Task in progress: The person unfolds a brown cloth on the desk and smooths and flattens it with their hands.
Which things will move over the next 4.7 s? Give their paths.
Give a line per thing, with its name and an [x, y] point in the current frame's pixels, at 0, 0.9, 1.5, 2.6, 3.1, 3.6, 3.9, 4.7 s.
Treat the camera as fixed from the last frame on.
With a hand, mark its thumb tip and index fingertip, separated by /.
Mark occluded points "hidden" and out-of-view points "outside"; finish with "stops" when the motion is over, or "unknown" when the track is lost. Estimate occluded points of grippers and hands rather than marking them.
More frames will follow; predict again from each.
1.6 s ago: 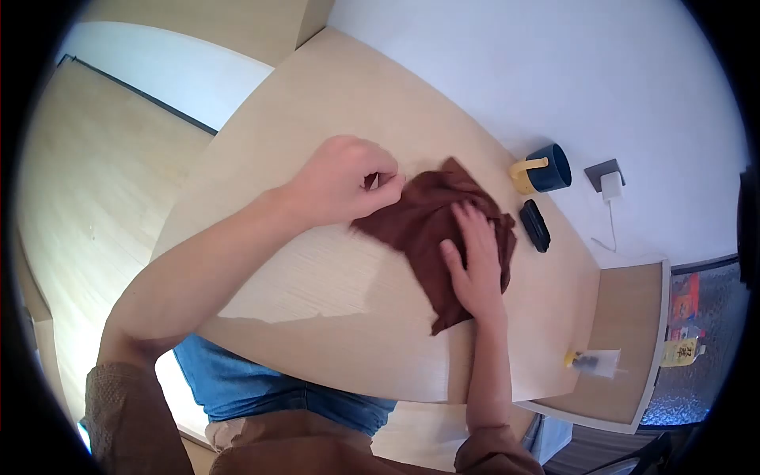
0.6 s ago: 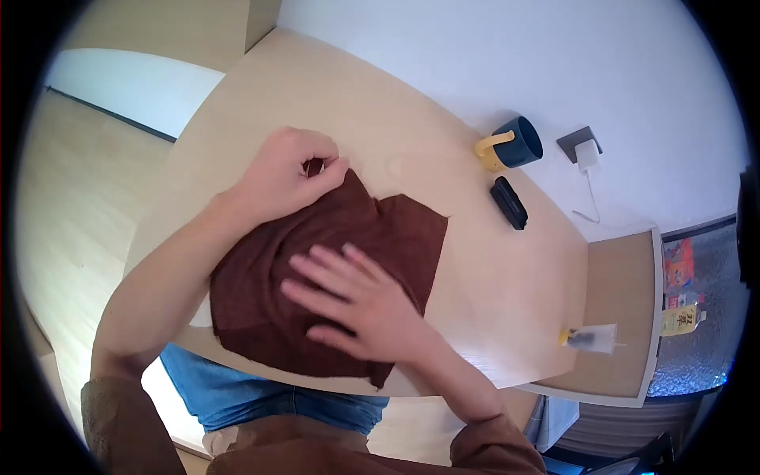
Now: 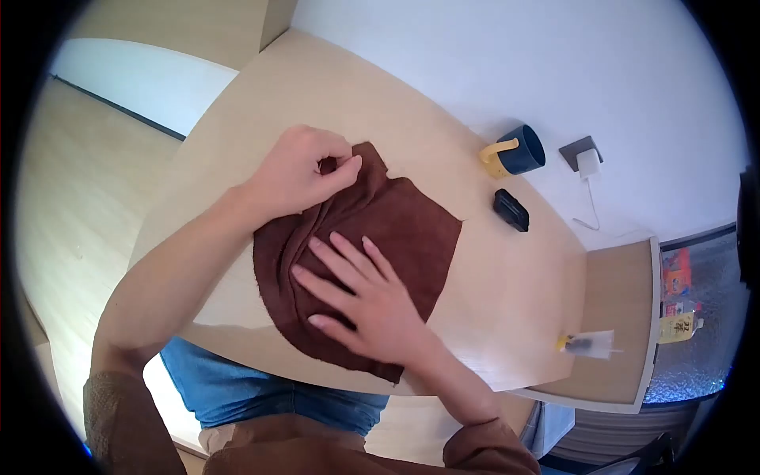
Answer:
brown cloth: [359, 261] [392, 232] [389, 240] [394, 252] [390, 247] [391, 243] [391, 249] [389, 230]
left hand: [352, 162]/[334, 171] [354, 166]/[335, 174] [347, 170]/[331, 183] [354, 201]/[346, 194] [341, 165]/[340, 151] [346, 161]/[342, 149] [348, 162]/[344, 151] [343, 159]/[349, 129]
right hand: [319, 313]/[303, 263] [385, 250]/[390, 206] [379, 266]/[380, 223] [403, 249]/[423, 205] [551, 299]/[605, 225] [607, 310]/[643, 262] [612, 301]/[641, 261] [401, 250]/[410, 207]

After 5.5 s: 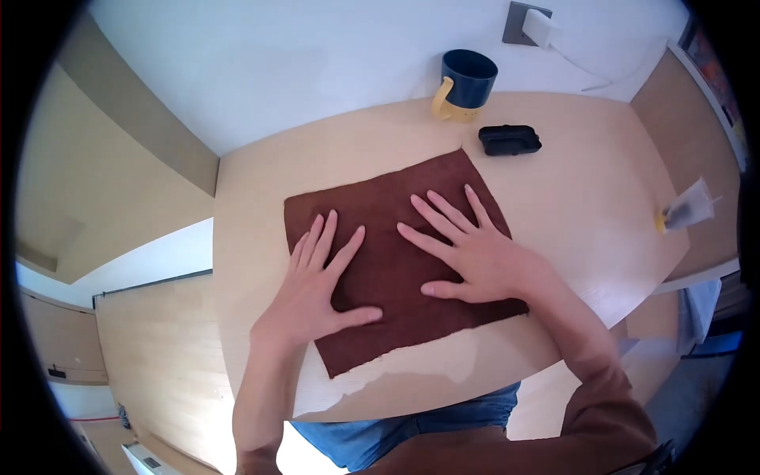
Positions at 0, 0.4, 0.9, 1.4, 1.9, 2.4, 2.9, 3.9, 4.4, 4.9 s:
brown cloth: [399, 254] [395, 265] [389, 259] [394, 255] [399, 254] [402, 276] [410, 256] [410, 261] stops
left hand: [378, 317]/[359, 229] [373, 351]/[361, 239] [375, 328]/[355, 226] [334, 244]/[316, 205] [310, 229]/[312, 216] [292, 222]/[296, 214] [291, 227]/[295, 220] [296, 227]/[301, 224] stops
right hand: [425, 287]/[403, 227] [417, 271]/[404, 225] [388, 282]/[378, 235] [390, 262]/[377, 218] [377, 280]/[364, 230] [370, 334]/[350, 279] [393, 275]/[378, 227] [392, 294]/[379, 246] [393, 301]/[373, 259] [393, 302]/[374, 258]

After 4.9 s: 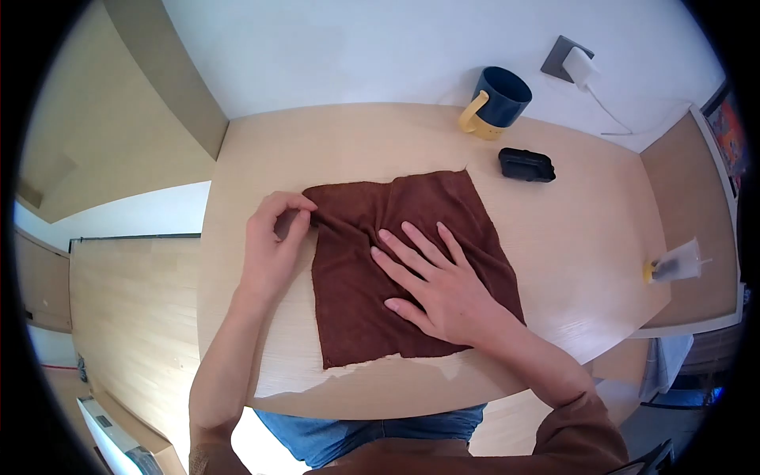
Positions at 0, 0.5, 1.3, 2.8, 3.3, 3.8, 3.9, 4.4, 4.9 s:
left hand: [302, 214]/[310, 210] [305, 215]/[312, 211] [306, 216]/[313, 212] [311, 220]/[318, 215] [314, 222]/[321, 215] [316, 224]/[323, 217] [316, 225]/[324, 217] [386, 295]/[391, 277] [387, 283]/[385, 276]

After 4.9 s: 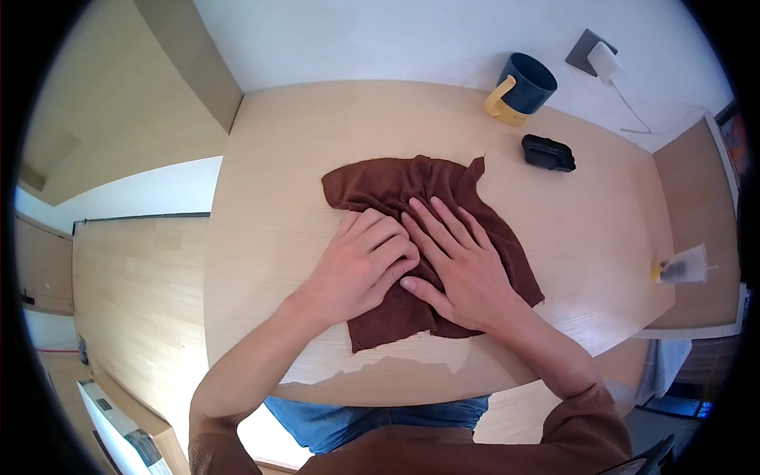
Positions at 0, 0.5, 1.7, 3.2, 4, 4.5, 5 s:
left hand: [409, 265]/[408, 258] [411, 281]/[412, 247] [352, 315]/[361, 187] [362, 267]/[363, 193] [364, 311]/[363, 186] [358, 311]/[362, 184] [333, 193]/[343, 178]
right hand: [405, 279]/[410, 218] [418, 268]/[407, 222] [419, 268]/[411, 217] unknown

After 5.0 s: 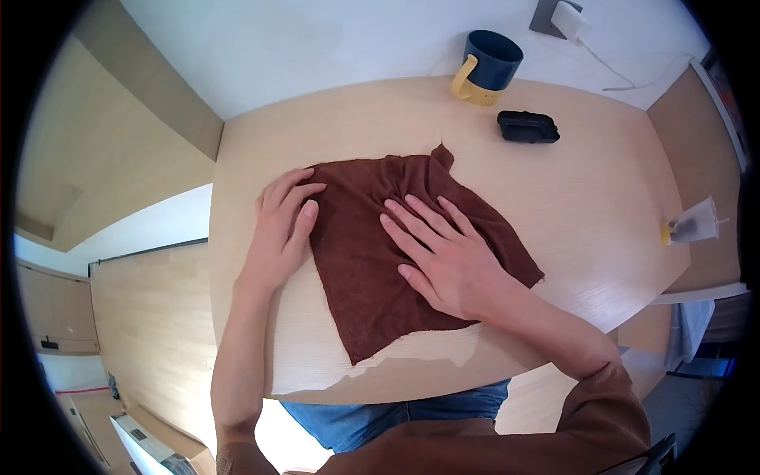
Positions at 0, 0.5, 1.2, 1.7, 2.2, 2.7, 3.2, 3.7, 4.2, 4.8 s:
brown cloth: [411, 247] [423, 226] [425, 225] [440, 230] [448, 221] [438, 246] [453, 218] [435, 249] [441, 244] [441, 244]
left hand: [310, 204]/[319, 187] [303, 201]/[317, 189] [297, 194]/[312, 189] [306, 201]/[314, 190] [309, 204]/[319, 194] [310, 206]/[319, 194] [315, 211]/[322, 202] [316, 210]/[324, 200] [311, 214]/[321, 206] [310, 214]/[319, 205]
right hand: [405, 267]/[390, 217] [417, 245]/[405, 197] [423, 240]/[409, 195] [409, 273]/[396, 216] [423, 254]/[417, 192] [407, 313]/[383, 252] [427, 239]/[425, 183] [413, 300]/[391, 260] [416, 284]/[398, 228] [414, 280]/[407, 223]

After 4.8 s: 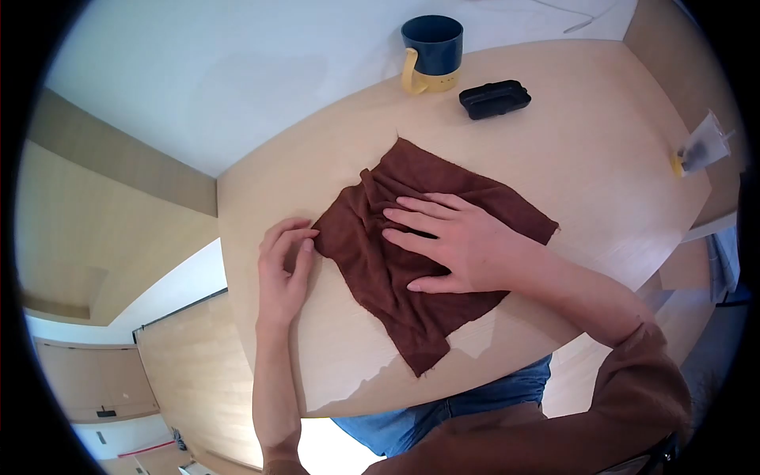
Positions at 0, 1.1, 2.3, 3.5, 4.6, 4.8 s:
left hand: [304, 246]/[311, 235] [307, 244]/[312, 232] [312, 248]/[315, 235] [311, 250]/[309, 227] [352, 266]/[351, 242] [348, 265]/[348, 239]
right hand: [410, 285]/[391, 233] [421, 302]/[383, 250] [416, 296]/[387, 246] [411, 272]/[384, 232] [414, 265]/[383, 235] [412, 265]/[383, 233]

